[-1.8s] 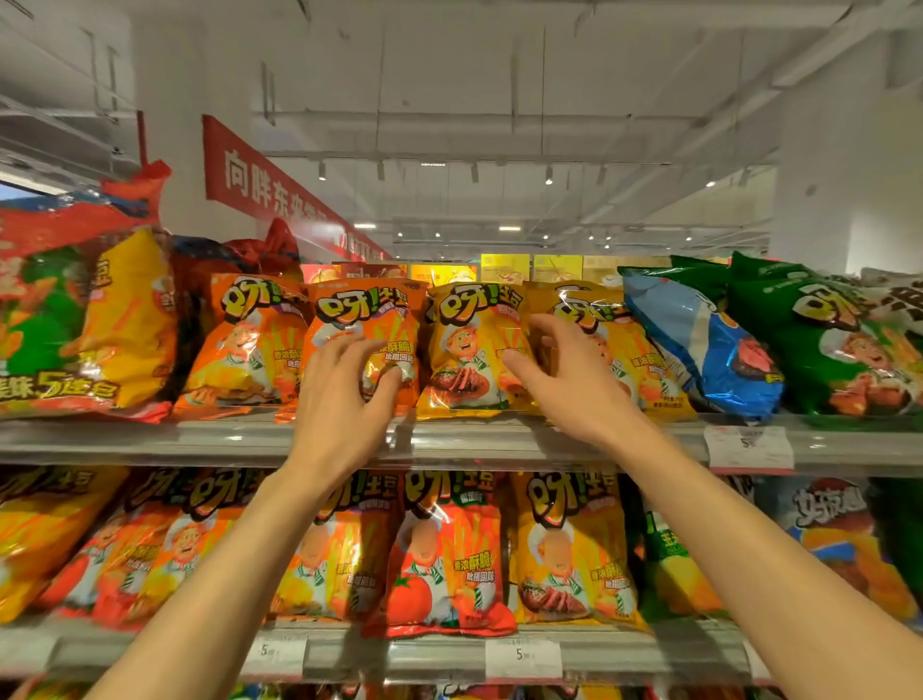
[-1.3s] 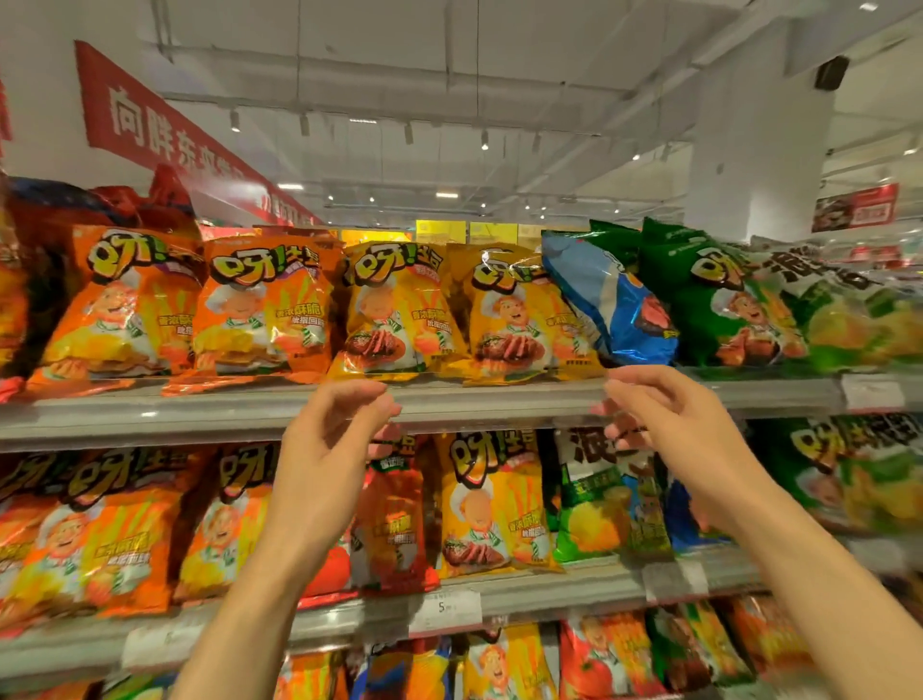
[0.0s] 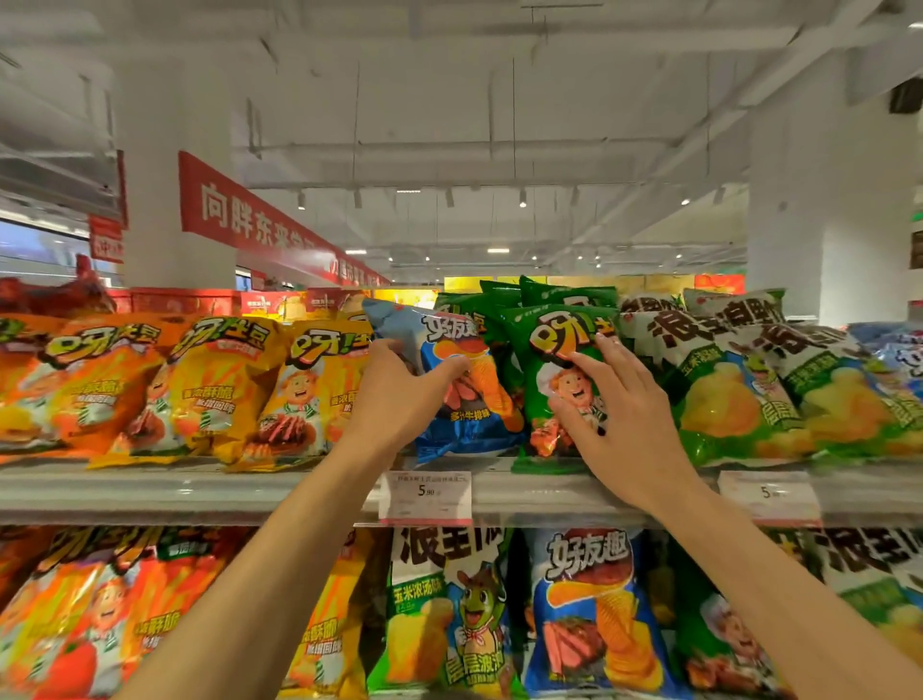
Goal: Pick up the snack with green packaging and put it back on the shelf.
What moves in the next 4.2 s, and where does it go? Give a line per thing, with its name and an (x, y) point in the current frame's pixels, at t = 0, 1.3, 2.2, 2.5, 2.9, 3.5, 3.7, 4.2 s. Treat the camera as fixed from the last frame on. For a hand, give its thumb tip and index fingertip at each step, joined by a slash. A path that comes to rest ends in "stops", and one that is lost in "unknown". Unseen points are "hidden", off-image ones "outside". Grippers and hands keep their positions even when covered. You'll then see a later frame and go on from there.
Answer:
blue chip bag: (454, 378) (429, 381) outside outside outside outside outside outside
left hand: (467, 353)/(427, 358) (406, 376)/(379, 336) outside outside outside outside outside outside
right hand: (555, 399)/(571, 355) (669, 426)/(672, 417) outside outside outside outside outside outside

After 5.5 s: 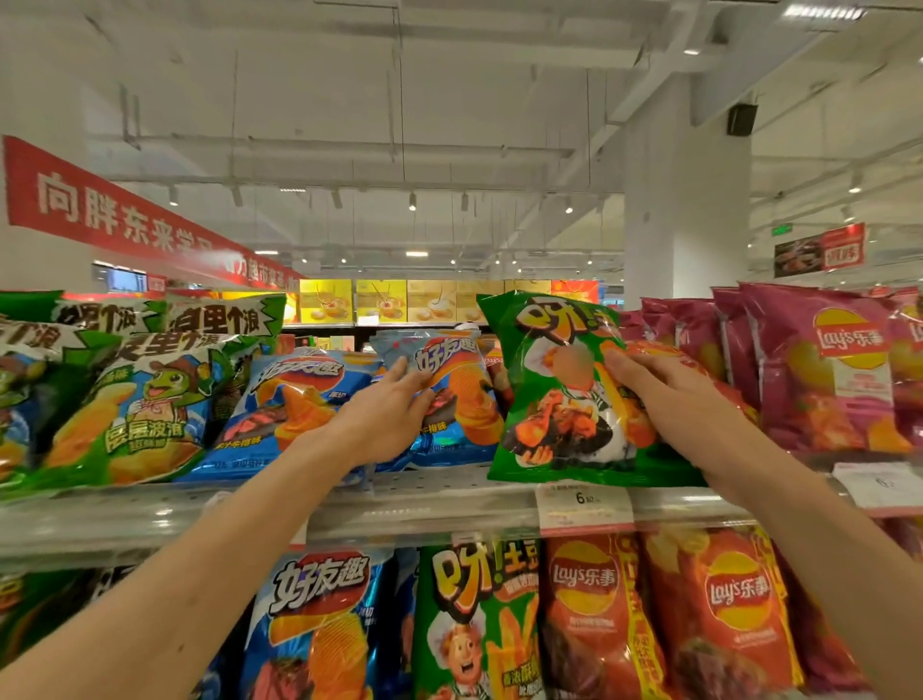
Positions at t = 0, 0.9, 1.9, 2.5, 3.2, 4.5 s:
green chef potato snack bag: (577, 393) (182, 613) outside outside outside outside
left hand: (436, 390)/(433, 363) outside unknown
right hand: (607, 346)/(604, 355) (120, 643)/(227, 555) outside outside outside outside

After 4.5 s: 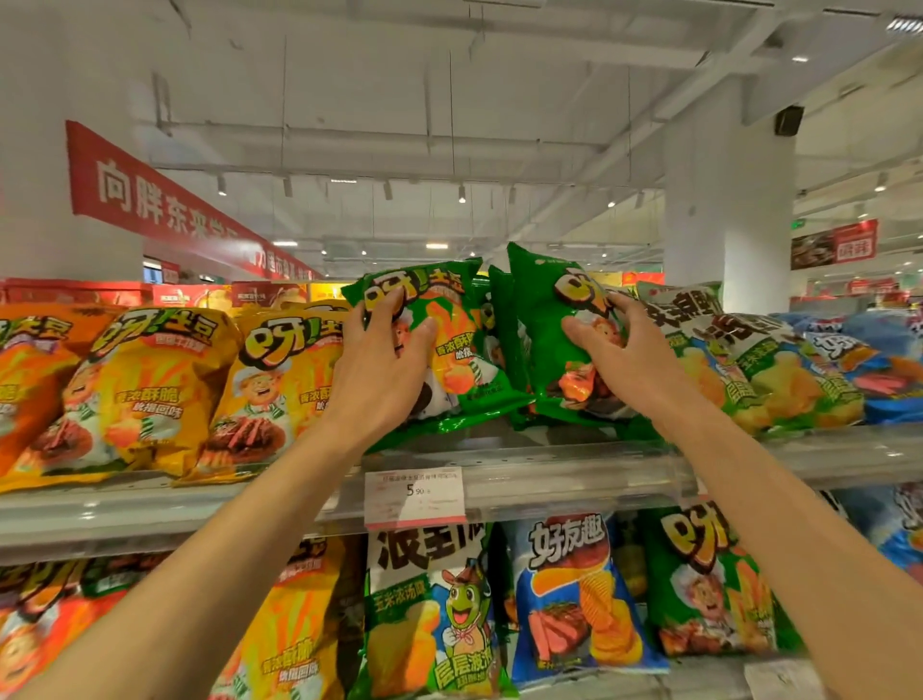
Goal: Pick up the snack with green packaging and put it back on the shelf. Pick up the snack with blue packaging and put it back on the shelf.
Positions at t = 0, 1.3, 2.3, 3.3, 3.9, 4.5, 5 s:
green chef potato snack bag: (430, 346) (447, 372) (448, 351) stops
green chef potato snack bag: (580, 339) (551, 363) (501, 344) (501, 344) (501, 344) (501, 344) hidden
red tomato potato snack bags: (50, 628) (50, 628) (50, 628) (50, 628) (50, 628) (41, 660) outside
left hand: (429, 317)/(400, 280) (454, 356)/(425, 315) outside outside outside outside/(25, 599) outside
right hand: (565, 320)/(604, 292) (537, 350)/(579, 306) outside outside (56, 689)/(78, 680) (88, 653)/(98, 656) outside

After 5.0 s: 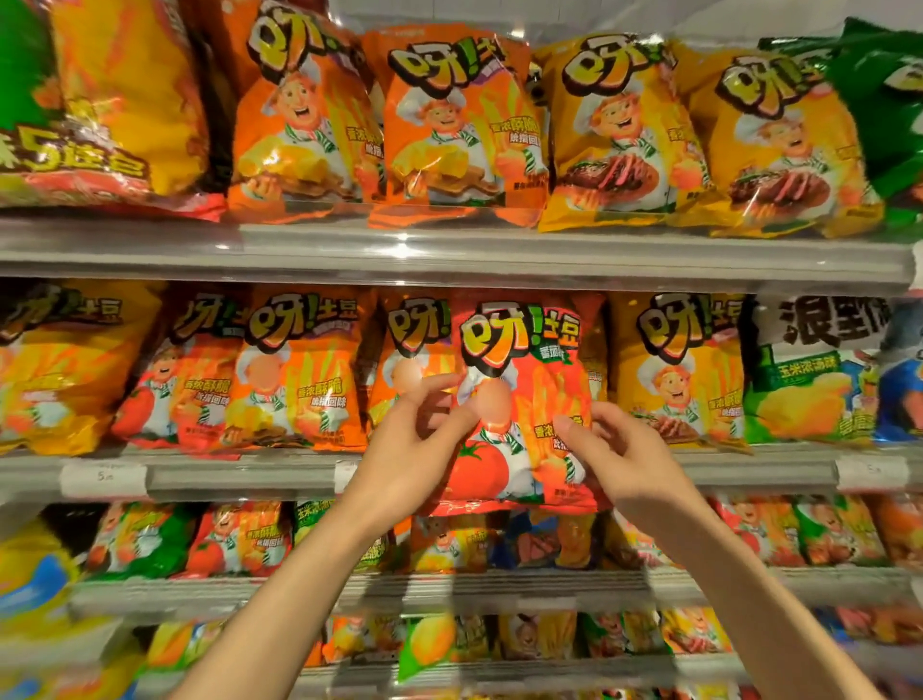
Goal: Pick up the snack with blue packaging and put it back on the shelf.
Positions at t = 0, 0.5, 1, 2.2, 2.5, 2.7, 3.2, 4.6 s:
red tomato potato snack bags: (519, 404) (314, 440) (56, 443) outside outside outside (75, 361) (61, 371)
yellow steak potato snack bag: (65, 368) (65, 368) (65, 368) (98, 355) (148, 359) (195, 377) (206, 395) (375, 440)
left hand: (473, 405)/(467, 377) (260, 453)/(260, 405) outside outside outside outside outside (157, 464)/(150, 453)
right hand: (557, 421)/(571, 427) (340, 466)/(346, 476) (57, 489)/(80, 478) outside/(41, 367) (81, 330)/(149, 340) (116, 352)/(210, 365) (118, 381)/(245, 383) (394, 458)/(413, 453)

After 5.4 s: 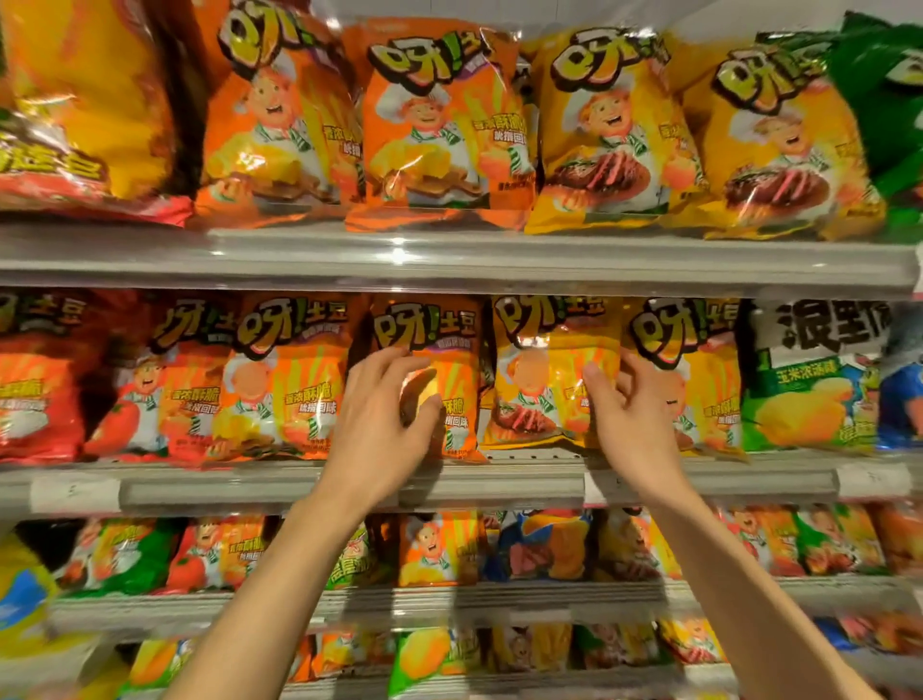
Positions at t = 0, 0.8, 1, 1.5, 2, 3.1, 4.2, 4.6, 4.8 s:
green and white corn snack bag: (812, 375) (812, 375) (812, 375) (812, 375) (812, 375) (843, 376) outside outside outside
left hand: (435, 398)/(428, 365) (458, 391)/(452, 366) (513, 435)/(492, 414) (676, 531)/(643, 518) (870, 509)/(866, 497) (824, 377)/(776, 341) outside outside outside
right hand: (587, 362)/(601, 353) (601, 428)/(626, 382) (676, 491)/(674, 475) outside/(907, 590) outside (910, 360)/(848, 354) outside outside outside

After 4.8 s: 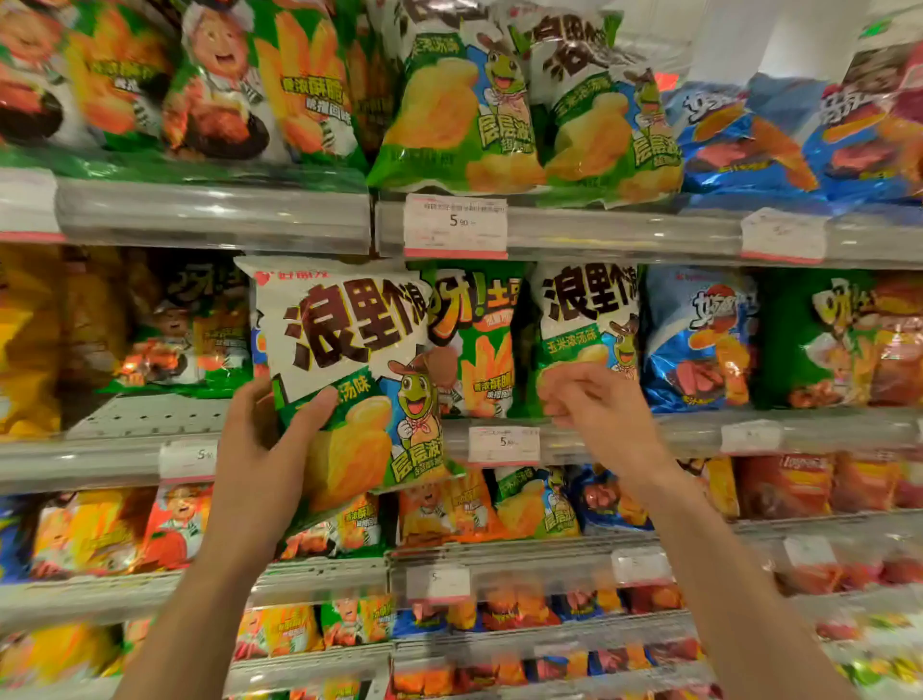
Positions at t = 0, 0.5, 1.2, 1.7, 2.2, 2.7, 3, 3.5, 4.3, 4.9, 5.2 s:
green and white corn snack bag: (358, 387) (330, 378) (362, 378) (474, 342) (458, 339) (461, 345) (442, 342) stops
green chef potato snack bag: (473, 339) (462, 340) (542, 372) (645, 405) (617, 411) (597, 421) (534, 412) (301, 414) (101, 338) (109, 343) (114, 340)
left hand: (324, 389)/(299, 370) (296, 378)/(268, 357) (324, 383)/(320, 364) (442, 324)/(432, 307) (430, 333)/(414, 317) (431, 343)/(399, 308) (346, 395)/(343, 384) (78, 434)/(85, 422) outside outside outside
right hand: (557, 384)/(542, 382) (471, 338)/(487, 340) (567, 356)/(560, 362) (680, 402)/(666, 401) (654, 410)/(638, 410) (634, 421)/(616, 408) (570, 418)/(561, 404) (337, 417)/(343, 435) (108, 316)/(158, 328) (109, 336)/(166, 344) (169, 371)/(211, 343)

